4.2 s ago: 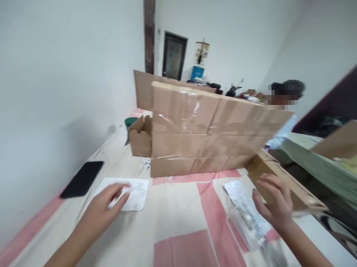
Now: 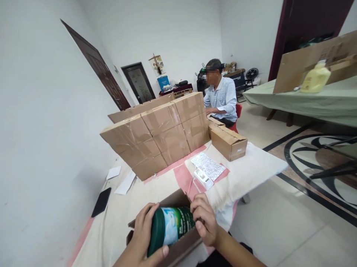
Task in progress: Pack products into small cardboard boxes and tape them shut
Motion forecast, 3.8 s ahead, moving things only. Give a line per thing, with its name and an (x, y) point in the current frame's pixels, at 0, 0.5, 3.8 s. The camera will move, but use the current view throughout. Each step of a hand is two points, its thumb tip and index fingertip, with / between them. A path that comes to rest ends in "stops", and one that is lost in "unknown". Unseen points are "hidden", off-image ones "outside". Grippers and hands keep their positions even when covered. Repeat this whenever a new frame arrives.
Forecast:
green bottle: (170, 226) (171, 221) (155, 209)
small cardboard box: (170, 231) (169, 232) (163, 215)
left hand: (163, 242)/(159, 204) (163, 226)/(172, 209) (129, 226)/(140, 202)
right hand: (199, 222)/(196, 223) (197, 221)/(194, 224) (192, 206)/(195, 207)

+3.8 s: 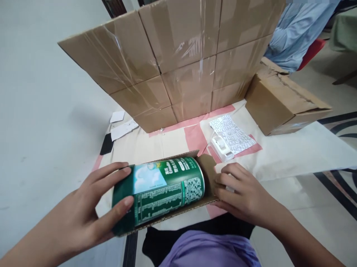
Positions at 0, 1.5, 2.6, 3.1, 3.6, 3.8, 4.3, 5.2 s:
green bottle: (159, 191) (169, 181) stops
small cardboard box: (170, 194) (156, 196) (160, 187) (162, 184) (164, 188) (162, 186) stops
left hand: (122, 203)/(133, 190) (118, 207)/(122, 204) unknown

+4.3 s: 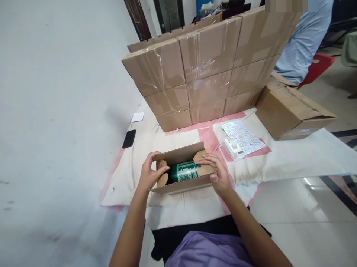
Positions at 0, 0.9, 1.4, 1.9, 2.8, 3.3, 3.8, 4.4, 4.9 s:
left hand: (168, 165)/(160, 153) (160, 161)/(155, 156) (160, 160)/(157, 155) (161, 158)/(160, 159) (153, 159)/(152, 153) (177, 167)/(171, 151) (173, 173)/(170, 162) (194, 193)/(181, 167) (190, 184)/(181, 160)
right hand: (212, 178)/(204, 158) (209, 172)/(203, 160) (210, 176)/(200, 166) (207, 169)/(204, 166) (205, 165)/(204, 150) unknown

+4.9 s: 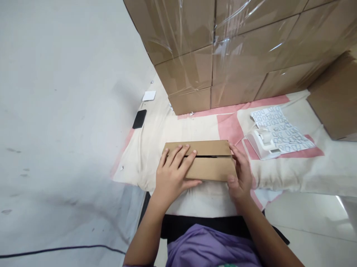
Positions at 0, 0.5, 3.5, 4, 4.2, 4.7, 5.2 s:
small cardboard box: (199, 161) (197, 163) hidden (195, 130) stops
right hand: (226, 175)/(233, 148) (223, 184)/(230, 163) (268, 142)/(270, 149) (272, 139)/(271, 151) (275, 138)/(276, 151) (266, 143)/(266, 150) (272, 135)/(274, 147)

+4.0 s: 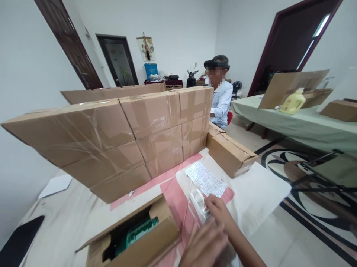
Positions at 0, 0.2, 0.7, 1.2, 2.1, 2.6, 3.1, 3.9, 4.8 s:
strip of clear tape: hidden hidden hidden hidden hidden (206, 223) (205, 225) (207, 225) outside
left hand: (213, 260)/(216, 226) (212, 230)/(206, 199) (206, 215)/(197, 191) (206, 214)/(196, 190) (209, 217)/(196, 190) (211, 214)/(197, 190) (210, 212)/(198, 189) (206, 211)/(200, 191) outside
right hand: (204, 199)/(209, 210) (205, 198)/(211, 209) (202, 206)/(206, 211) (201, 198)/(208, 207) (208, 211)/(213, 221) (204, 218)/(217, 233) (204, 222)/(219, 240) (205, 223)/(216, 240) outside

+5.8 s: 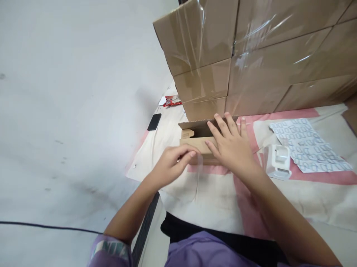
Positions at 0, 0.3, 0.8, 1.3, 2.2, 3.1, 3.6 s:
small cardboard box: (206, 142) (208, 142) (208, 144) (209, 144) (209, 143) (205, 137) (203, 134)
strip of clear tape: (199, 163) (195, 135) (200, 138) (199, 138) (199, 140) hidden hidden
left hand: (195, 152)/(199, 156) (193, 129)/(196, 133) (200, 137)/(200, 135) (201, 142)/(197, 131) (202, 138)/(200, 130) (206, 148)/(201, 125) (210, 142)/(197, 125)
right hand: (208, 139)/(209, 122) (208, 144)/(210, 129) (208, 145)/(211, 130) (209, 145)/(210, 131) (210, 143)/(210, 131) (325, 120)/(315, 122) (296, 128)/(285, 123)

